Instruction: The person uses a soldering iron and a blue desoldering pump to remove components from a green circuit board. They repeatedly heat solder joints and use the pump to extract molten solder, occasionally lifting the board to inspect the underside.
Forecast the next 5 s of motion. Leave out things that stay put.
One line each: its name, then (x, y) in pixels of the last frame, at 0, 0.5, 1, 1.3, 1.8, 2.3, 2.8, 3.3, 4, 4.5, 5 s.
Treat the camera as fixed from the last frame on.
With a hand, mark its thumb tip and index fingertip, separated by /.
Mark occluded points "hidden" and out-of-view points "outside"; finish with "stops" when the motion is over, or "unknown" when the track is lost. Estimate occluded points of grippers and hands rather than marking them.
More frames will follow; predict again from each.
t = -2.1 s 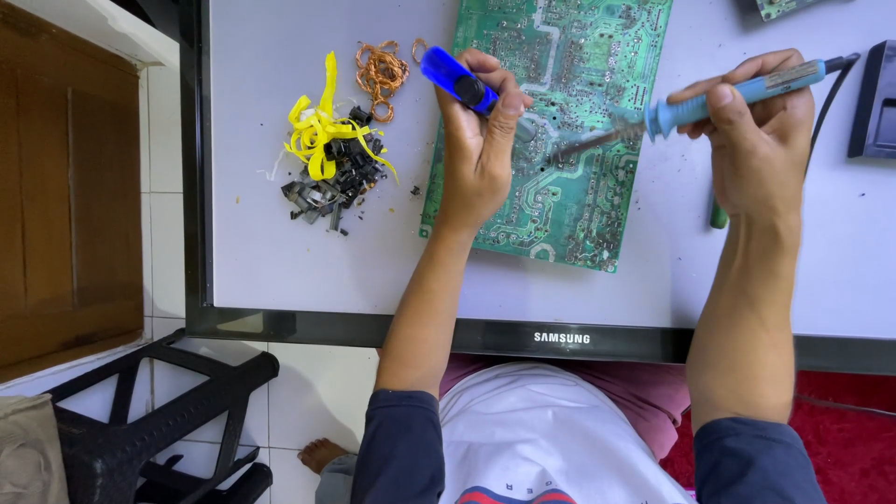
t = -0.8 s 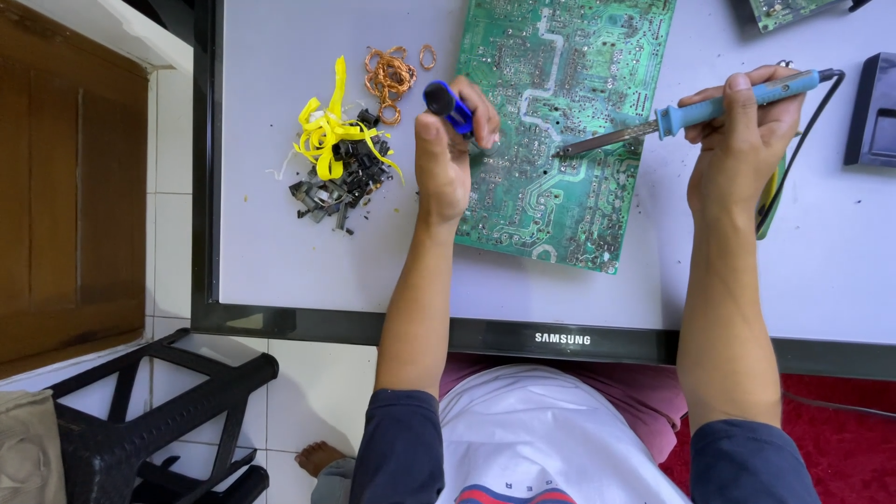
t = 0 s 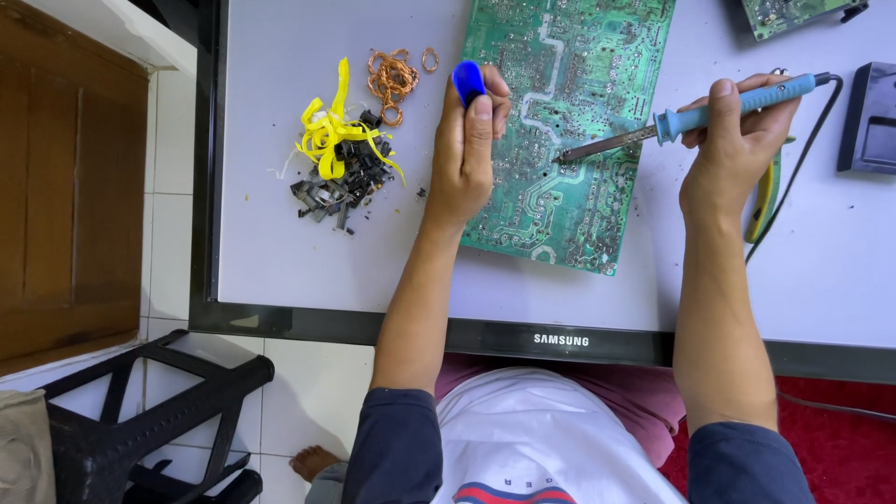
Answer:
light blue soldering iron: (683, 122) (684, 126) (677, 128) (678, 128) (678, 127) (658, 128) (655, 132) (652, 129) (653, 130) (670, 128) (678, 124)
blue desoldering pump: (475, 98) (470, 100) (467, 103) (465, 103) (469, 109) (459, 102) (459, 104) (455, 108) (475, 118) (488, 121) (508, 124)
left hand: (486, 102)/(507, 98) (479, 103)/(500, 108) (473, 100)/(496, 105) (471, 100)/(495, 105) (464, 100)/(490, 104) (456, 94)/(485, 97) (461, 95)/(489, 99) (449, 99)/(479, 103) (473, 109)/(502, 115) (488, 115)/(516, 121) (511, 119)/(537, 125)
right hand: (724, 79)/(742, 97) (735, 81)/(745, 103) (724, 86)/(736, 100) (723, 85)/(739, 99) (730, 82)/(738, 103) (707, 88)/(714, 104) (692, 99)/(714, 100) (681, 99)/(712, 92) (677, 107)/(709, 87) (713, 88)/(731, 82) (726, 85)/(739, 83)

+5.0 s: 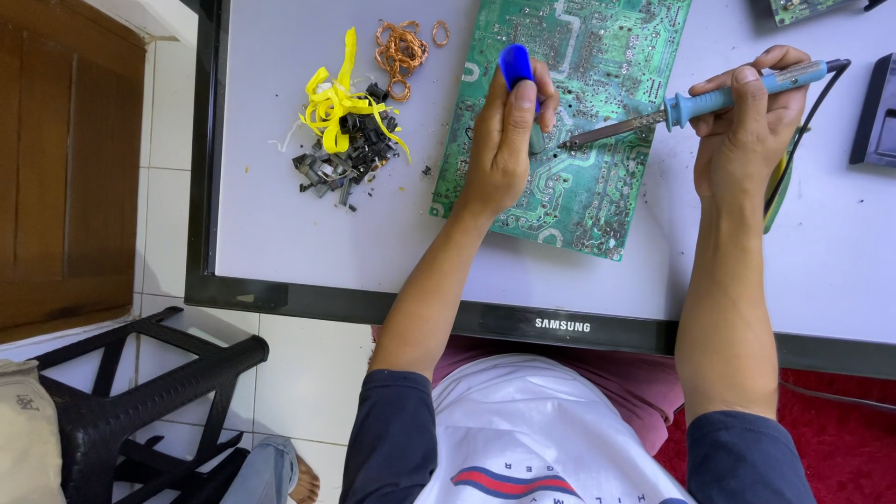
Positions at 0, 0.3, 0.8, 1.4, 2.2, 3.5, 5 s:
light blue soldering iron: (693, 106) (689, 109) (667, 108) (669, 110) (668, 111) (655, 121) (686, 122)
blue desoldering pump: (524, 94) (540, 97) (480, 76) (480, 94) (488, 67) (456, 77) (533, 91)
left hand: (528, 88)/(553, 97) (567, 107)/(565, 91) (507, 79)/(511, 78) (475, 85)/(509, 122) (498, 73)/(525, 73) (458, 71)/(491, 77) (560, 105)/(562, 92)
right hand: (746, 66)/(759, 65) (746, 65)/(754, 67) (715, 66)/(727, 71) (713, 69)/(736, 75) (721, 67)/(733, 87) (708, 79)/(726, 97) (748, 81)/(758, 96)

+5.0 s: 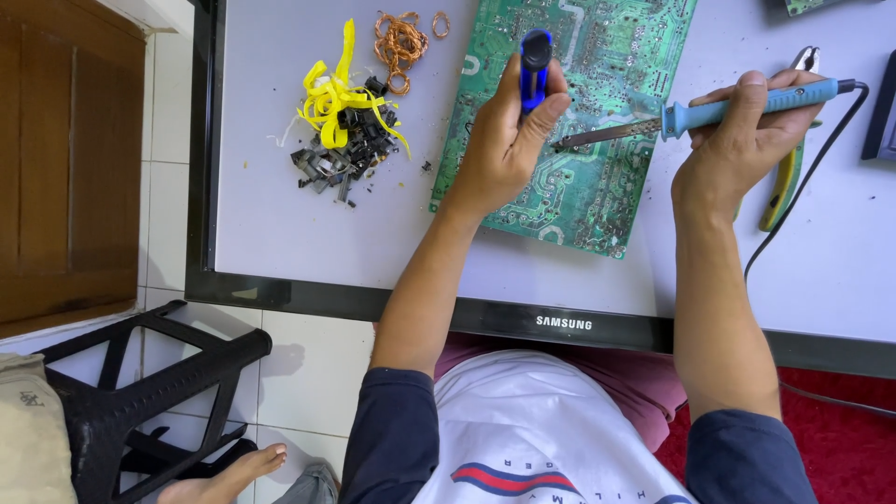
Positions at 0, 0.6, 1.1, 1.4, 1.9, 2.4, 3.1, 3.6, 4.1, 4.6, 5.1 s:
light blue soldering iron: (693, 118) (661, 119) (661, 121) (662, 120) (661, 121) (661, 116) (682, 108) (687, 106) (668, 108) (660, 110) (660, 109)
blue desoldering pump: (533, 87) (488, 75) (479, 90) (485, 61) (503, 67) (489, 75) (512, 87) (528, 88) (472, 67) (473, 90) (465, 65)
left hand: (562, 102)/(564, 88) (501, 87)/(524, 99) (473, 79)/(505, 125) (496, 66)/(521, 73) (509, 73)/(536, 77) (497, 71)/(522, 77) (519, 84)/(545, 92) (560, 101)/(561, 97) (513, 69)/(510, 69) (460, 90)/(504, 124) (475, 59)/(501, 50)
right hand: (758, 76)/(768, 91) (722, 73)/(727, 91) (720, 74)/(732, 92) (721, 76)/(731, 92) (715, 74)/(730, 99) (722, 78)/(726, 89) (749, 74)/(746, 88) (759, 70)/(756, 87) (738, 76)/(734, 91) (721, 75)/(727, 89) (719, 73)/(728, 86)

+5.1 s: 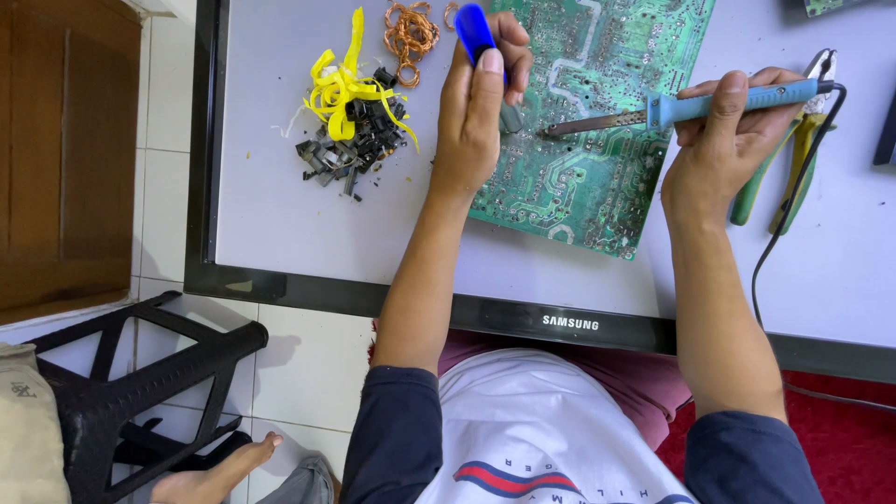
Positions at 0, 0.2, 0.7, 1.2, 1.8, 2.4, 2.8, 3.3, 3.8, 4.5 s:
light blue soldering iron: (678, 111) (678, 110) (678, 118) (676, 120) (677, 111) (696, 121) (698, 119) (682, 111) stops
blue desoldering pump: (486, 60) (484, 61) (492, 56) (484, 68) (497, 61) (514, 65) (523, 72) (492, 65) (498, 91) (483, 68)
left hand: (496, 54)/(523, 45) (496, 57)/(522, 53) (503, 59)/(530, 68) (492, 65)/(519, 59) (540, 73)/(531, 36) (554, 81)/(548, 47) (556, 86)/(553, 65) (530, 67)/(525, 57) (483, 100)/(524, 115) (500, 63)/(525, 44)
right hand: (741, 76)/(748, 89) (741, 76)/(747, 91) (740, 82)/(745, 102) (739, 84)/(744, 103) (741, 79)/(747, 87) (768, 78)/(771, 81) (772, 77)/(765, 90) (754, 76)/(746, 88) (737, 77)/(739, 88) (742, 76)/(743, 86)

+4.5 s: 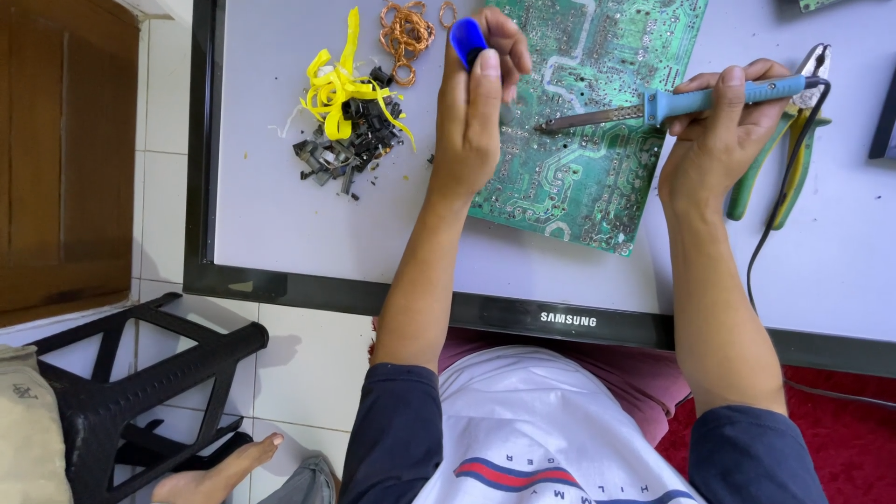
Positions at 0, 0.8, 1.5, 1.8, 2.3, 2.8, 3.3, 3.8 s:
light blue soldering iron: (672, 105) (670, 107) (674, 108) (672, 110) (671, 107) (666, 128) (674, 121) (667, 125)
right hand: (737, 69)/(739, 79) (726, 77)/(726, 87) (697, 75)/(714, 93) (692, 87)/(717, 99) (698, 69)/(717, 102) (694, 128)/(701, 117) (702, 108)/(717, 113) (694, 123)/(703, 114)

